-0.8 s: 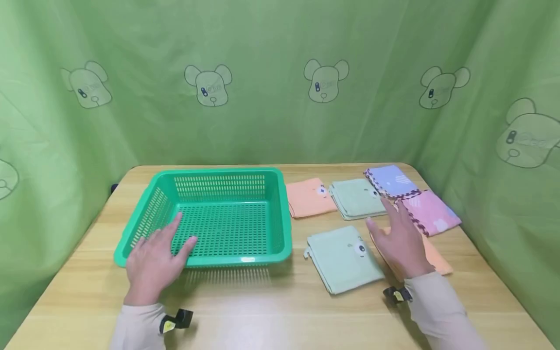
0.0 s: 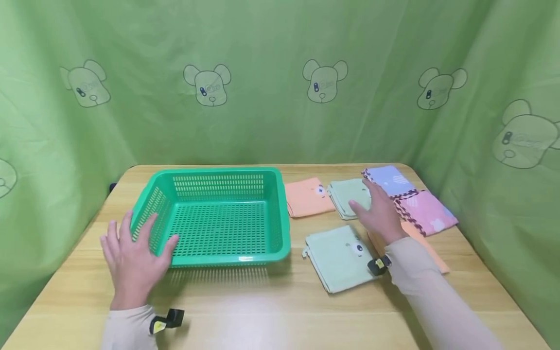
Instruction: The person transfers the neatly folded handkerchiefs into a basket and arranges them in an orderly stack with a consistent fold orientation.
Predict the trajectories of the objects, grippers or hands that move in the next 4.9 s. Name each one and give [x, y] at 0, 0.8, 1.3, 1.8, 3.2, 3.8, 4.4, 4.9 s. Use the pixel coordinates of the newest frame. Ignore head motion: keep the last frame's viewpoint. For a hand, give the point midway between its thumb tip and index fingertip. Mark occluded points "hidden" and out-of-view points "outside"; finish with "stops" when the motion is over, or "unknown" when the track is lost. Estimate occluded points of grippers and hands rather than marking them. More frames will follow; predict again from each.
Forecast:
right hand: [369, 188] [344, 185] [337, 188] [335, 192] [332, 196] [335, 197] [334, 192] [334, 187]

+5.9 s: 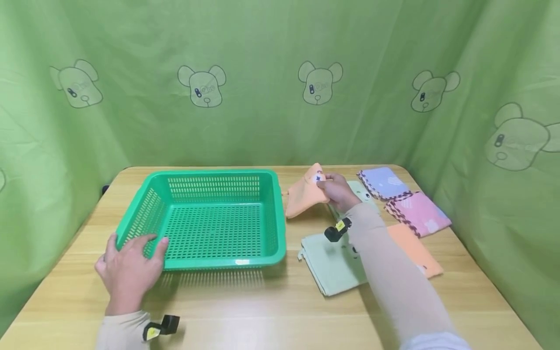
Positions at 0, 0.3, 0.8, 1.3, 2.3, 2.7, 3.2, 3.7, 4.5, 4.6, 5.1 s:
folded orange bear handkerchief: [306, 193] [307, 192] [307, 190] [308, 188] [307, 181] [307, 175] [306, 168] [303, 164] [290, 167] [289, 168] [281, 169]
right hand: [331, 181] [331, 180] [332, 177] [331, 174] [329, 166] [329, 160] [328, 151] [325, 147] [313, 150] [311, 150] [303, 152]

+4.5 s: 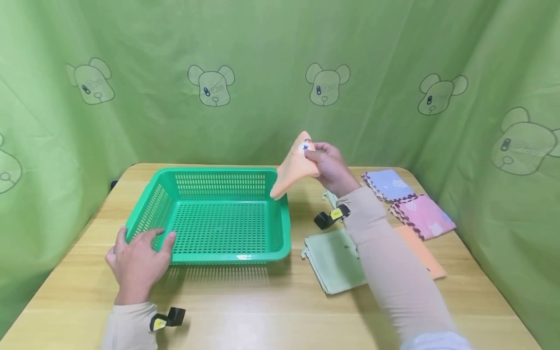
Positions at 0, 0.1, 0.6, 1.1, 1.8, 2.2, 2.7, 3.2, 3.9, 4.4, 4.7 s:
folded orange bear handkerchief: [296, 166] [294, 167] [286, 169] [279, 171] [268, 176] [265, 178] [260, 183] [254, 188] [247, 190] [244, 192] [241, 194]
right hand: [318, 150] [317, 151] [308, 152] [299, 155] [289, 158] [284, 161] [279, 165] [274, 170] [267, 174] [264, 177] [261, 178]

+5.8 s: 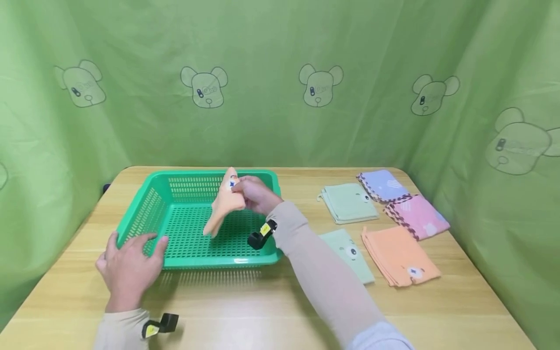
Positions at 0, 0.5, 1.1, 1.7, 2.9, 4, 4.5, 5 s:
folded orange bear handkerchief: [226, 201] [225, 205] [222, 212] [221, 219] [225, 224] stops
right hand: [245, 186] [243, 189] [240, 197] [242, 206] [260, 209] [259, 217] [258, 215] [257, 204]

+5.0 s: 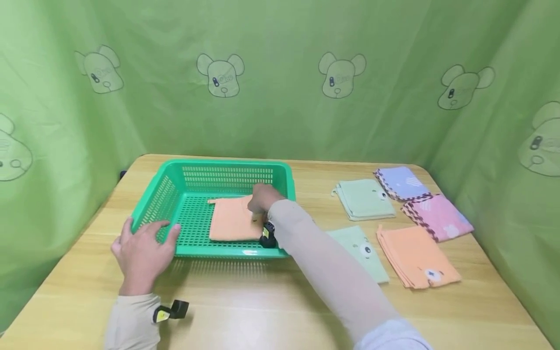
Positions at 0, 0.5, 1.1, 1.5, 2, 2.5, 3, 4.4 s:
right hand: [269, 198] [268, 201] [272, 190] [274, 180] [293, 170] [308, 167] [328, 167] [387, 185]

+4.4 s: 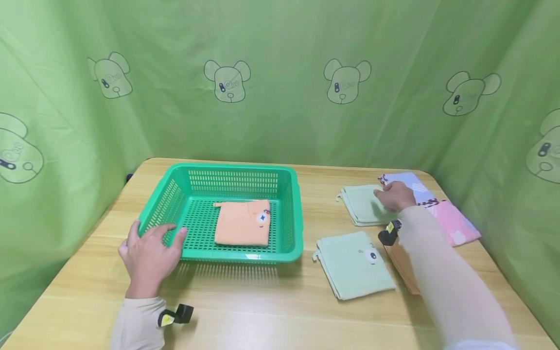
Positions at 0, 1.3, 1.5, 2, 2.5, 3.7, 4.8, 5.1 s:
folded light green bear handkerchief: [369, 204] [371, 204] [371, 204] [371, 205] [369, 205] [369, 202] [365, 195] [364, 193]
right hand: [392, 190] [406, 205] [404, 205] [402, 209] [399, 204] [389, 197] [386, 187] [384, 183]

